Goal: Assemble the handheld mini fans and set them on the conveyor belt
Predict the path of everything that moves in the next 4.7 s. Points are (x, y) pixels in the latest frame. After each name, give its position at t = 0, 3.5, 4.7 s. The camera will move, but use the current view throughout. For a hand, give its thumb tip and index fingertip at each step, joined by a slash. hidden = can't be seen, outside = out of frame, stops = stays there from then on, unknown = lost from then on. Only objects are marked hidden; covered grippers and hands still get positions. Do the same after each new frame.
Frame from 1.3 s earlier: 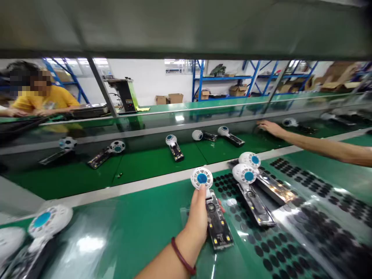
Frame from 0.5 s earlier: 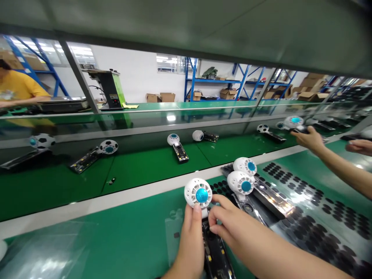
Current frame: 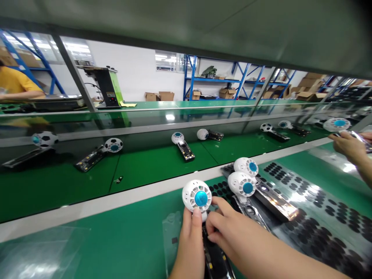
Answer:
white mini fan: (206, 226) (194, 142) (194, 142)
white mini fan: (246, 197) (192, 228) (187, 203)
right hand: (217, 232)/(212, 237) (211, 251)/(205, 249) (203, 208)/(199, 213)

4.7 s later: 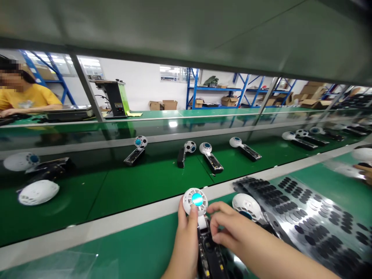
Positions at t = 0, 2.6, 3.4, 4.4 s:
white mini fan: (202, 229) (210, 146) stops
soccer-ball pattern mini fan: (186, 153) (216, 146) (201, 186) (206, 189)
left hand: (193, 203)/(188, 195) (223, 152)/(222, 153) (196, 188)/(198, 186) (196, 190)/(193, 185)
right hand: (219, 234)/(216, 241) (229, 249)/(212, 237) (231, 211)/(231, 216) (213, 189)/(210, 191)

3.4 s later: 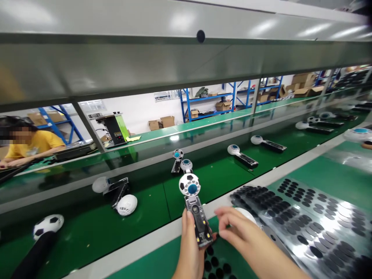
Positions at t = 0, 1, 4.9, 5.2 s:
soccer-ball pattern mini fan: hidden hidden (225, 263) (187, 252)
left hand: (190, 211)/(194, 207) (191, 213)/(192, 205) (205, 220)/(212, 214) (175, 213)/(195, 229)
right hand: (224, 233)/(224, 238) (205, 210)/(202, 213) unknown

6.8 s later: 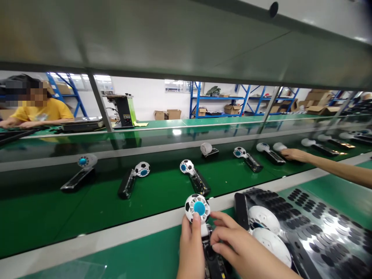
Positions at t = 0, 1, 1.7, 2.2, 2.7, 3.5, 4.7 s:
soccer-ball pattern mini fan: (203, 231) (203, 230) (206, 231) (204, 200) (203, 178) (281, 153) (281, 153)
soccer-ball pattern mini fan: (194, 176) (194, 176) (194, 176) (194, 176) (235, 160) (200, 260) (192, 236)
right hand: (217, 245)/(213, 253) (220, 244)/(215, 254) (213, 251)/(210, 207) (222, 185)/(218, 182) (229, 164)/(228, 164) (235, 257)/(220, 257) (209, 248)/(210, 253)

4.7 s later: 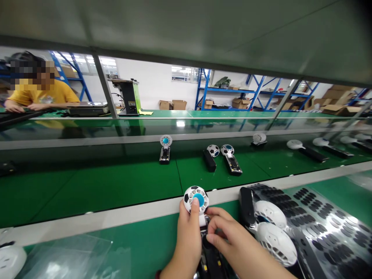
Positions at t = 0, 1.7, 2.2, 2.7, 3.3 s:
soccer-ball pattern mini fan: (202, 225) (251, 161) stops
soccer-ball pattern mini fan: (211, 157) (235, 148) (212, 189) (198, 200) (209, 209)
left hand: (194, 197)/(196, 199) (239, 151)/(234, 150) (218, 196)/(214, 195) (189, 198)/(200, 207) (194, 203)/(193, 197)

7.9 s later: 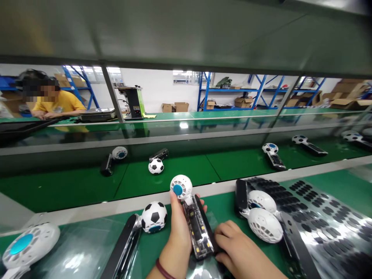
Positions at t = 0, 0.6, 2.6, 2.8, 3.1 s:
white mini fan: (191, 215) (202, 215) hidden (197, 216) (199, 215)
round black sticker: hidden hidden (215, 213) (209, 214) (202, 216)
left hand: (176, 191)/(196, 196) (188, 191)/(196, 191) unknown
right hand: (222, 254)/(213, 255) (217, 217)/(218, 223) (215, 210)/(215, 209) (212, 212)/(213, 216) (206, 210)/(199, 216)

